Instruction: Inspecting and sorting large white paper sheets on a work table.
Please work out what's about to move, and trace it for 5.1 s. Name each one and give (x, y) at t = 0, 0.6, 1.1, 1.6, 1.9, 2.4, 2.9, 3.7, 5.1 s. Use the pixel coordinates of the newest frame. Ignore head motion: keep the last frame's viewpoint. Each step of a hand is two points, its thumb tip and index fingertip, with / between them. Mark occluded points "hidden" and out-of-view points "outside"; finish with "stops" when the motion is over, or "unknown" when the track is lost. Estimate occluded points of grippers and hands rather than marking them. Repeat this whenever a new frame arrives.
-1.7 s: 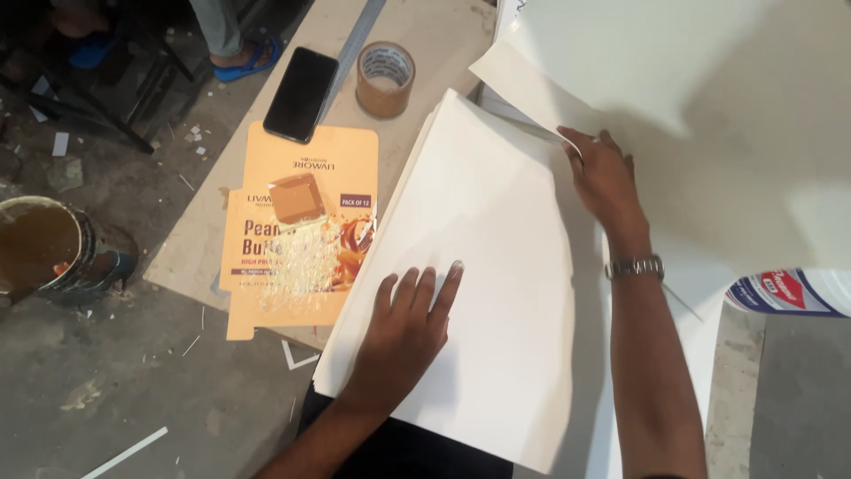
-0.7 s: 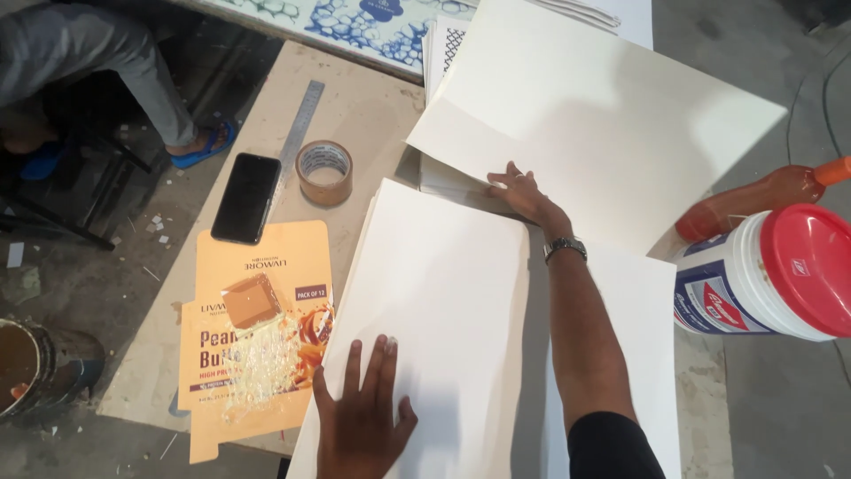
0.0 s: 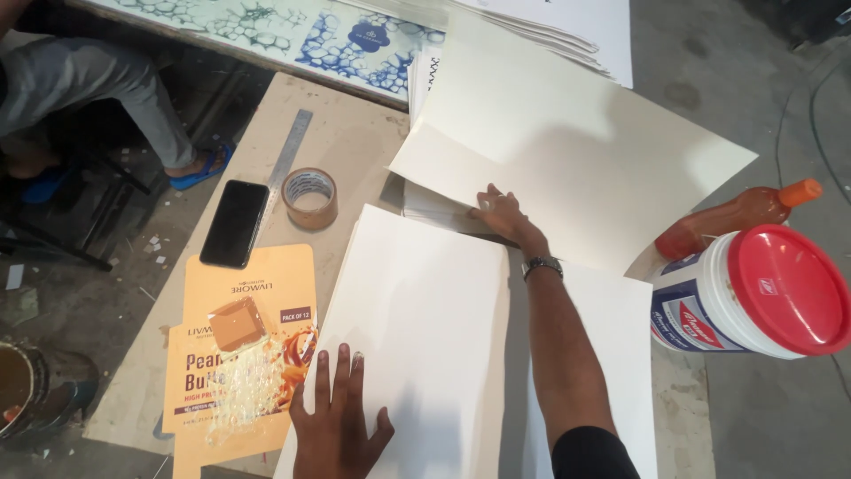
left hand: (378, 412)/(357, 354) (384, 411)/(360, 355) (377, 422)/(349, 362) outside/(322, 433) outside/(319, 435) (338, 468)/(295, 385) (342, 378)/(315, 324) (343, 381)/(319, 327) (276, 375)/(261, 341)
right hand: (468, 215)/(478, 198) (465, 220)/(475, 202) (440, 258)/(460, 231) (439, 256)/(471, 236) (442, 253)/(476, 228) (397, 313)/(409, 281) (588, 337)/(636, 327) (604, 342)/(644, 339) (386, 371)/(389, 337)

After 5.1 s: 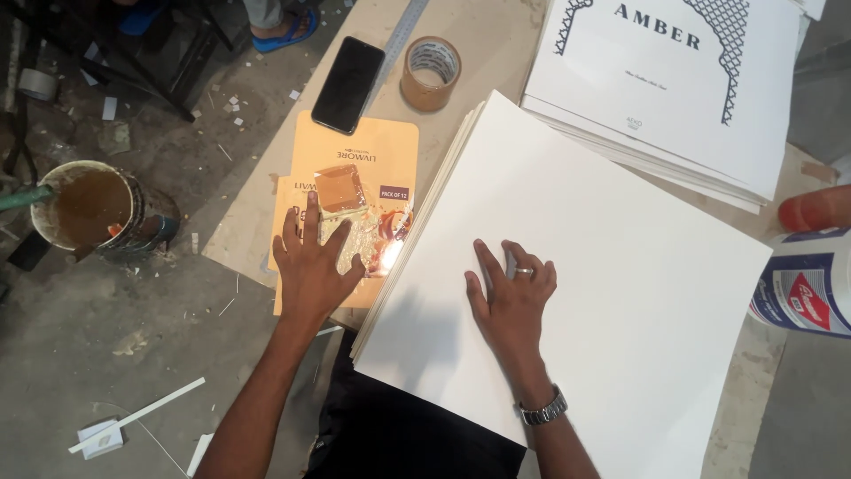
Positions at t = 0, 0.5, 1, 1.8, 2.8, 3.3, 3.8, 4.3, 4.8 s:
left hand: (355, 260)/(345, 226) (357, 262)/(348, 239) (336, 247)/(355, 231) (483, 126)/(494, 108) (469, 124)/(479, 117) (474, 123)/(487, 113) (434, 206)/(450, 200) (378, 328)/(389, 325) (366, 356)/(391, 342)
right hand: (468, 278)/(477, 246) (469, 275)/(479, 244) (467, 276)/(484, 241) (468, 280)/(495, 235) stops

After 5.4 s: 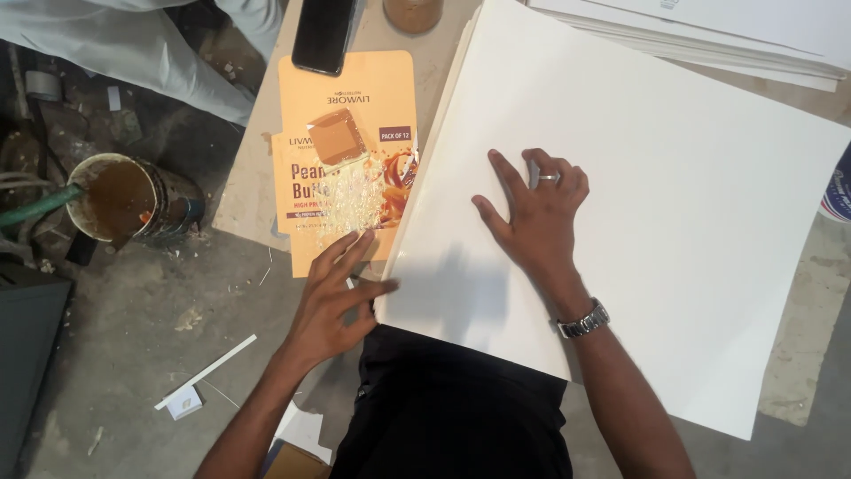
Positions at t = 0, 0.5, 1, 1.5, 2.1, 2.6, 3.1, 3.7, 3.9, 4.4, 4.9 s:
large white paper sheet: (605, 213) (605, 213) (605, 213) (605, 213) (605, 213) (605, 213) (605, 213) (587, 249) (583, 235) outside outside
left hand: (363, 311)/(392, 285) (395, 202)/(420, 163) (439, 36)/(468, 11) (433, 26)/(469, 12) (421, 126)/(441, 127) (375, 283)/(394, 274) (444, 375)/(458, 319) (447, 365)/(476, 308) (491, 414)/(516, 387) (497, 304)/(500, 249) (486, 308)/(480, 242)
right hand: (477, 202)/(494, 159) (474, 208)/(493, 159) (470, 218)/(491, 167) (471, 215)/(491, 165) (473, 211)/(492, 162) (471, 214)/(489, 167) (497, 203)/(501, 199) (493, 388)/(500, 310) (535, 364)/(517, 312) (644, 80)/(628, 49) (584, 46)/(609, 14)

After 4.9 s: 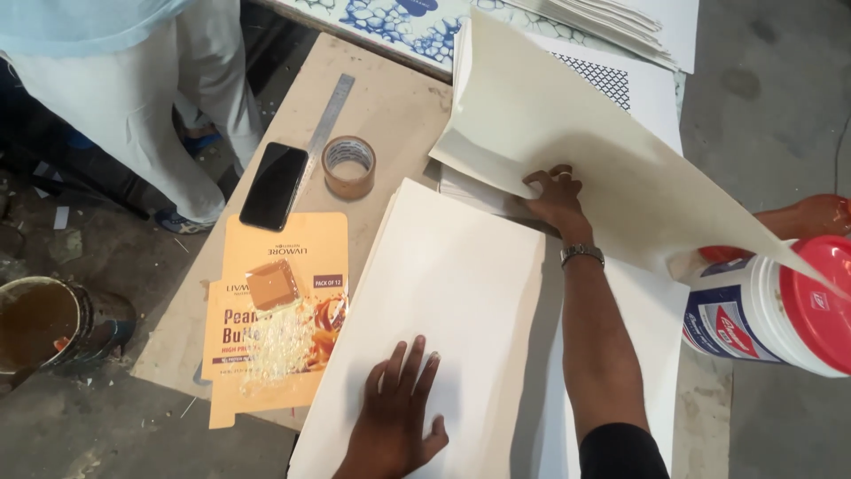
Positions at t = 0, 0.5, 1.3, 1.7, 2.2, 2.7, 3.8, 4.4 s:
large white paper sheet: (612, 166) (617, 138) (622, 129) (620, 18) hidden hidden hidden hidden
left hand: (435, 421)/(431, 358) (436, 419)/(430, 358) (436, 415)/(430, 357) (438, 413)/(432, 354) (447, 402)/(433, 336) (290, 328)/(283, 294) (259, 336)/(280, 316) (413, 201)/(420, 175)
right hand: (514, 202)/(530, 181) (517, 187)/(545, 161) (518, 186)/(537, 175) (505, 175)/(511, 153) (445, 304)/(455, 275) (440, 305)/(449, 273) (443, 302)/(451, 273) (426, 320)/(450, 269)

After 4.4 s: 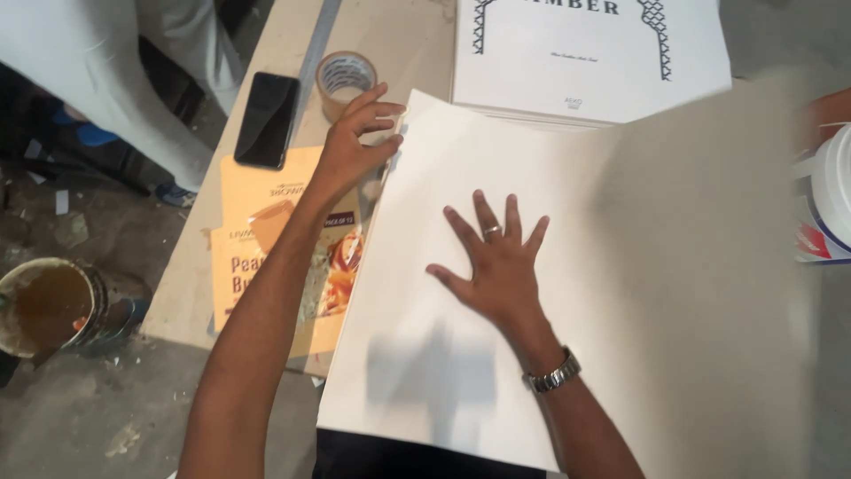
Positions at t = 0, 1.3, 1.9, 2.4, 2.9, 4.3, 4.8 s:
left hand: (398, 144)/(401, 113) (393, 124)/(406, 107) (366, 207)/(382, 197) (334, 343)/(346, 336) (309, 423)/(321, 424) (372, 196)/(394, 165) (378, 139)/(399, 131)

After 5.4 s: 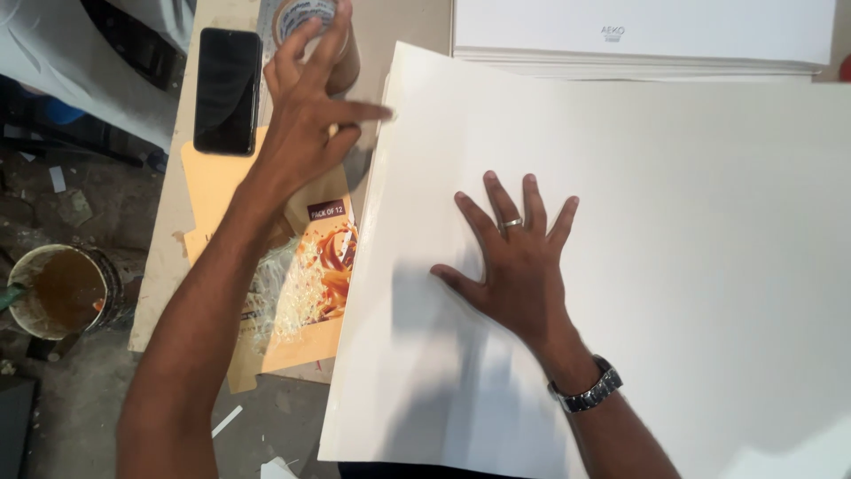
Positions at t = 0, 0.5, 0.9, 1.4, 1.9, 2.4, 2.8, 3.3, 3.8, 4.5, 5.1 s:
large white paper sheet: (612, 279) (612, 279) (612, 279) (612, 279) (612, 279) (616, 292) (664, 133) outside outside outside outside
left hand: (345, 123)/(382, 119) (352, 279)/(361, 271) (292, 430)/(332, 446) outside (444, 478)/(466, 387) (456, 474)/(452, 384) (475, 429)/(508, 396) (458, 354)/(457, 318) (465, 351)/(458, 320) (519, 248)/(486, 167) (519, 191)/(498, 127)
right hand: (434, 273)/(463, 198) (441, 269)/(469, 198) (448, 273)/(476, 206) (452, 272)/(486, 210) (485, 314)/(487, 266) (516, 478)/(497, 382) (586, 184)/(578, 157) (531, 36)/(545, 17) (503, 79)/(543, 8) (503, 94)/(531, 12) (505, 89)/(538, 7)

